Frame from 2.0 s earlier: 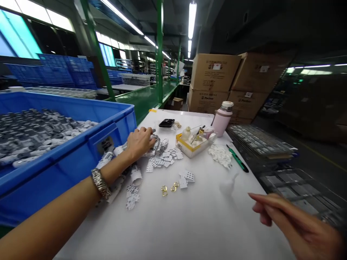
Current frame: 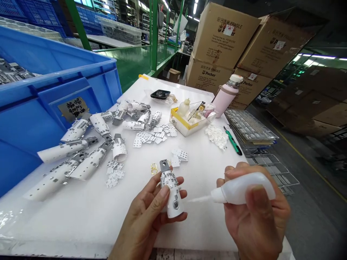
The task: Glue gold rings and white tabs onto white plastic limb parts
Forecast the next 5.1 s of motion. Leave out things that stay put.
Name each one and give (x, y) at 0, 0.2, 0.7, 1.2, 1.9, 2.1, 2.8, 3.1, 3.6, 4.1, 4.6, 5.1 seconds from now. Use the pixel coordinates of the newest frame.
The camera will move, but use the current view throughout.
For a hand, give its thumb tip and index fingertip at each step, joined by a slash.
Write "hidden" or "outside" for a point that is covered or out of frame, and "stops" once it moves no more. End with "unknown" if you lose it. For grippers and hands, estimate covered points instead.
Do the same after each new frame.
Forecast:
white plastic limb part with gray tip: (171, 190) (172, 191) (173, 191) (173, 192) (172, 191) (172, 191) (172, 190) (171, 191) (144, 203) (140, 199) (147, 201) (156, 201)
translucent white glue bottle: (243, 189) (238, 188) (234, 189) (234, 190) (249, 197) (237, 198) (236, 198) (242, 191) (228, 166) (218, 167) stops
small gold ring: (166, 165) (166, 165) (166, 165) (166, 165) (166, 165) (166, 165) (166, 165) (166, 165) (166, 165) (166, 165) (175, 173) (185, 190)
left hand: (171, 182)/(169, 170) (172, 181)/(171, 172) (175, 183)/(173, 173) (175, 182)/(173, 173) (173, 182)/(173, 174) (173, 182)/(172, 173) (173, 182)/(173, 173) (171, 182)/(174, 173) (146, 193)/(149, 180) (141, 191)/(148, 178) (149, 192)/(152, 175) (158, 191)/(160, 176)
right hand: (252, 184)/(232, 179) (245, 183)/(227, 180) (234, 181)/(222, 179) (235, 183)/(222, 181) (259, 189)/(235, 186) (246, 189)/(228, 188) (237, 191)/(223, 188) (257, 178)/(236, 178) (222, 168)/(224, 166) (178, 163)/(172, 163) (175, 178)/(178, 179) (182, 199)/(182, 187)

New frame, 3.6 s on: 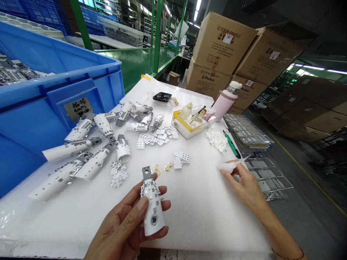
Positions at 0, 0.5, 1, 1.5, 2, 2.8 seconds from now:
white plastic limb part with gray tip: (151, 203) (148, 199) (154, 201) (163, 201) (169, 205) (168, 202)
translucent white glue bottle: (229, 168) (222, 169) stops
small gold ring: (169, 166) (169, 166) (180, 174) (191, 190) (192, 187) (185, 189)
left hand: (154, 193)/(154, 181) (150, 190)/(154, 179) (157, 192)/(157, 176) (165, 191)/(165, 177) (172, 194)/(169, 174) (167, 191)/(174, 180)
right hand: (223, 170)/(225, 169) (182, 165)/(176, 165) (181, 179)/(183, 180) (189, 199)/(188, 187) (195, 181)/(188, 183) (186, 193)/(181, 186)

